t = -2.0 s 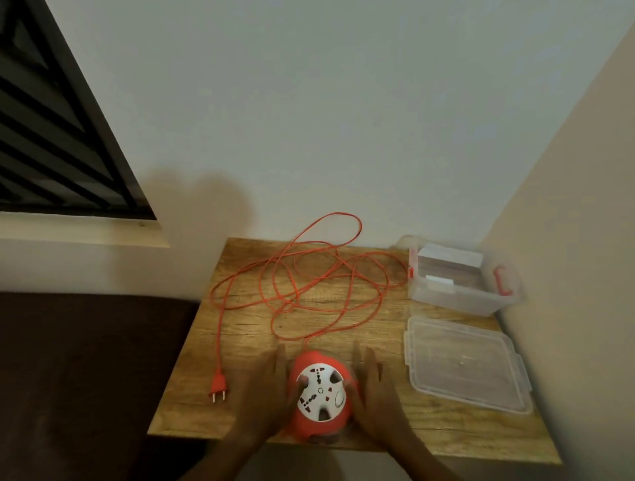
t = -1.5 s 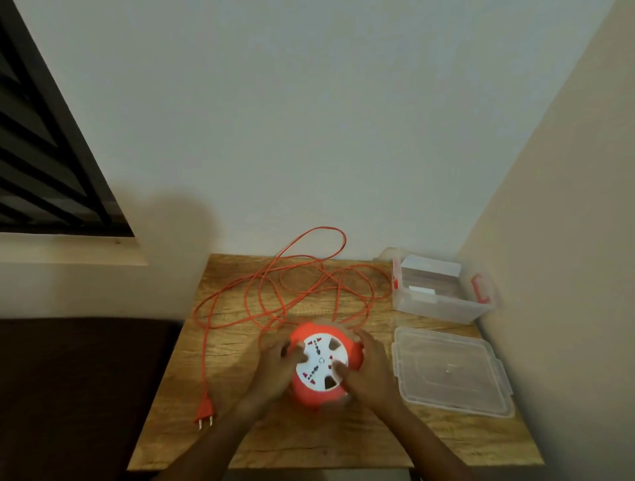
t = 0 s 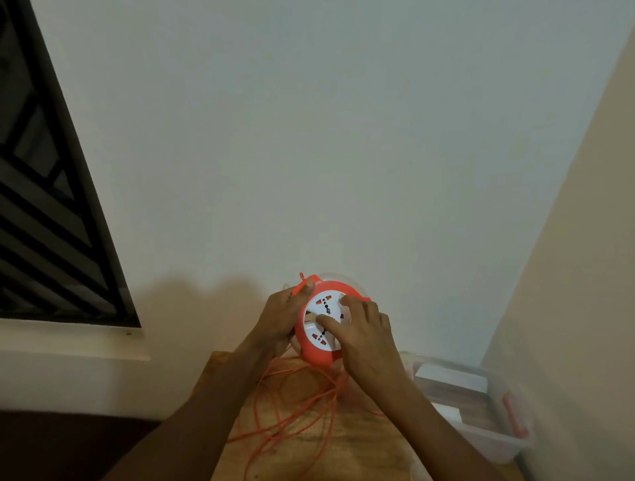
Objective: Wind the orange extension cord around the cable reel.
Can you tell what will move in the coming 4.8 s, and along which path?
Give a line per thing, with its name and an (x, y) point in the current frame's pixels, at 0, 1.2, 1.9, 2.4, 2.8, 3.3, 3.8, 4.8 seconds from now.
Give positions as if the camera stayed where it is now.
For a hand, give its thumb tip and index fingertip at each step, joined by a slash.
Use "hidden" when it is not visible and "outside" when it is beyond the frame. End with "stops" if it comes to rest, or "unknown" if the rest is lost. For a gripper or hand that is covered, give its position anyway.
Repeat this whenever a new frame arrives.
orange and white cable reel: (326, 319) (344, 319) (351, 323) (350, 312) (351, 318) (353, 312) (355, 314) (349, 300)
orange extension cord: (293, 412) (283, 415) (291, 402) (293, 397) (294, 402) (296, 407) (297, 410) (300, 405)
left hand: (312, 281)/(320, 290) (315, 285)/(328, 288) (333, 281)/(334, 264) (328, 273)/(322, 254) (331, 273)/(340, 280) (333, 268)/(340, 269) (331, 267)/(339, 269) (323, 259)/(332, 259)
right hand: (328, 363)/(323, 321) (348, 334)/(361, 311) (353, 348)/(330, 312) (332, 330)/(362, 303) (353, 350)/(331, 331) (350, 326)/(359, 280) (356, 347)/(338, 321) (331, 316)/(362, 279)

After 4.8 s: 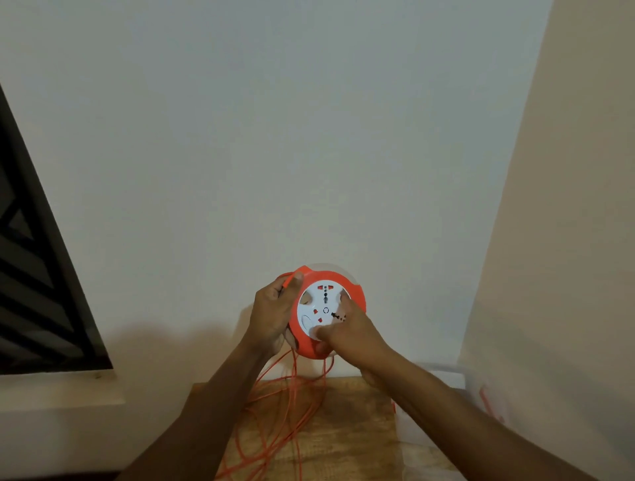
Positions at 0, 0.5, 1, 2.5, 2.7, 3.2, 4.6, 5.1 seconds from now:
orange and white cable reel: (325, 311) (328, 322) (319, 324) (322, 318) (324, 318) (326, 317) (336, 316) (338, 312)
orange extension cord: (288, 422) (287, 420) (281, 422) (278, 415) (279, 415) (282, 413) (292, 400) (292, 401)
left hand: (298, 275)/(307, 275) (306, 280)/(315, 277) (306, 282)/(317, 279) (307, 277)/(315, 277) (304, 275)/(317, 279) (313, 275)/(324, 275) stops
right hand: (311, 330)/(337, 291) (335, 356)/(310, 319) (314, 340)/(315, 296) (328, 325)/(333, 297) (324, 342)/(313, 314) (320, 302)/(341, 283) (336, 320)/(346, 285) (339, 340)/(326, 299)

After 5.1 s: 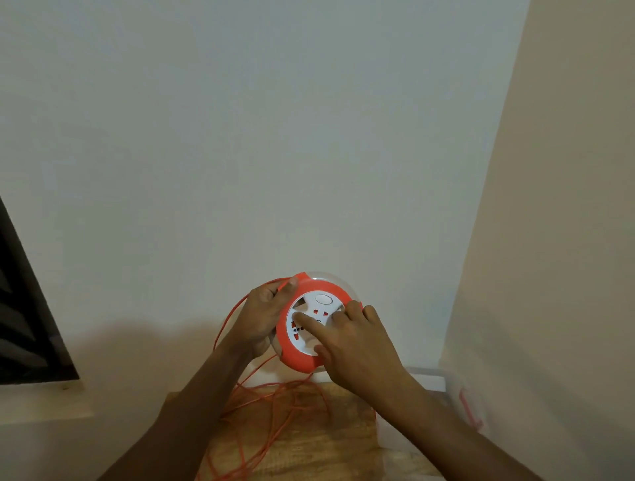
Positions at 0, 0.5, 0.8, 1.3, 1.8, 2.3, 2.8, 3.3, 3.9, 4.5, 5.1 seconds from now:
orange extension cord: (266, 417) (270, 410) (269, 411) (265, 419) (257, 433) (257, 430) (257, 431) (253, 422) stops
left hand: (293, 281)/(302, 281) (289, 271)/(300, 272) (283, 273)/(291, 272) (285, 279)/(293, 279) (291, 284)/(297, 281) (290, 285)/(299, 283) (290, 291)/(298, 287) (282, 280)/(291, 280) (289, 283)/(298, 279) stops
right hand: (317, 350)/(303, 307) (302, 311)/(329, 288) (310, 331)/(315, 302) (322, 359)/(297, 327) (311, 352)/(307, 300) (314, 363)/(296, 333) (321, 361)/(289, 323) (302, 334)/(318, 288) (320, 348)/(296, 306) (298, 330)/(325, 291) (321, 355)/(295, 325)

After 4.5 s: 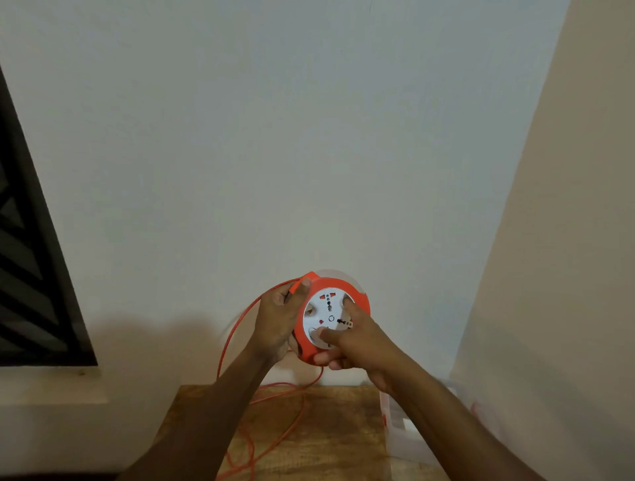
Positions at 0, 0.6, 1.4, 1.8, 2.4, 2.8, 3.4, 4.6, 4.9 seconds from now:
orange and white cable reel: (329, 318) (329, 325) (331, 330) (330, 335) (334, 338) (330, 329) (330, 330) (329, 324) (330, 325)
left hand: (306, 280)/(314, 280) (307, 283)/(315, 284) (316, 290)/(320, 290) (319, 290)/(326, 285) (323, 291)/(329, 285) (315, 286)/(318, 283) (314, 288)/(320, 287) (313, 284)/(318, 281) (314, 285)/(320, 280)
right hand: (316, 329)/(342, 293) (336, 355)/(313, 324) (324, 307)/(345, 291) (335, 347)/(333, 320) (324, 340)/(341, 308) (333, 313)/(345, 306) (321, 320)/(344, 304) (330, 328)/(339, 308) (332, 355)/(325, 307)

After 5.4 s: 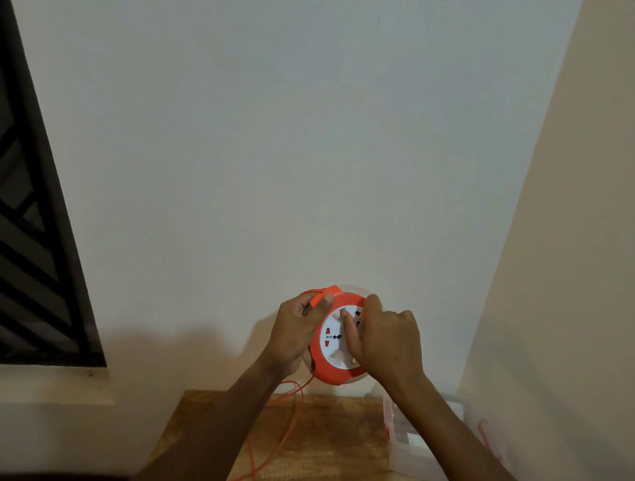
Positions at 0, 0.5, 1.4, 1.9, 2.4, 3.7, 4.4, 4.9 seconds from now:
orange and white cable reel: (341, 335) (342, 339) (340, 336) (336, 338) (344, 333) (335, 345) (329, 338) (338, 352)
orange extension cord: (281, 426) (282, 426) (271, 433) (266, 430) (260, 449) (254, 479) (247, 467) (264, 475)
left hand: (327, 296)/(331, 292) (331, 298)/(334, 292) (327, 296)/(332, 292) (326, 295)/(329, 292) (323, 294)/(328, 293) (317, 305)/(320, 303) (302, 299)/(309, 299) (321, 310)/(326, 304)
right hand: (341, 314)/(360, 308) (335, 359)/(341, 324) (338, 376)/(331, 326) (326, 344)/(343, 316) (343, 308)/(367, 293) (327, 366)/(329, 329) (375, 326)/(382, 317) (323, 352)/(346, 322)

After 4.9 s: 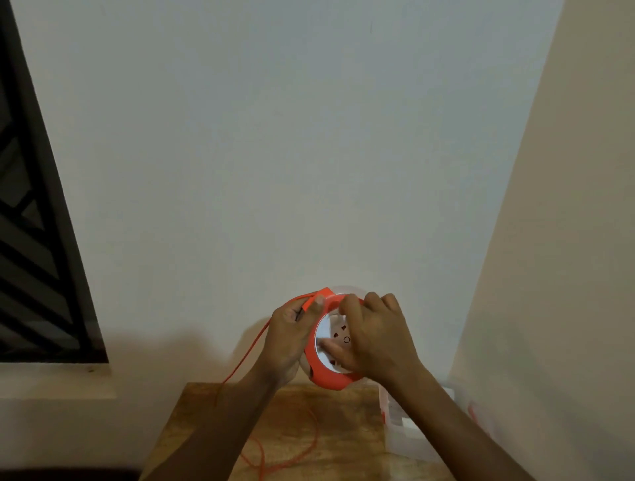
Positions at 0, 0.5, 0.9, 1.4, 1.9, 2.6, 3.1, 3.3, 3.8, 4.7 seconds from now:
orange and white cable reel: (336, 338) (328, 340) (329, 341) (334, 341) (326, 334) (329, 343) (328, 337) (326, 331) (323, 337) (316, 320)
orange extension cord: (270, 451) (272, 443) (270, 438) (285, 425) (277, 432) (292, 442) (284, 442) (282, 435) (280, 434) (277, 400)
left hand: (320, 298)/(324, 294) (304, 301)/(310, 301) (309, 301)/(316, 296) (314, 297)/(319, 297) (304, 295)/(310, 293) (314, 298)/(319, 295) (309, 295)/(316, 293) (302, 289)/(311, 289) (311, 294)/(318, 288) (293, 284)/(298, 281)
right hand: (323, 338)/(344, 309) (338, 340)/(340, 329) (340, 387)/(312, 344) (323, 322)/(348, 308) (336, 360)/(324, 334) (317, 338)/(340, 311) (321, 323)/(346, 307) (327, 336)/(344, 314) (323, 360)/(313, 326) (329, 338)/(322, 317)

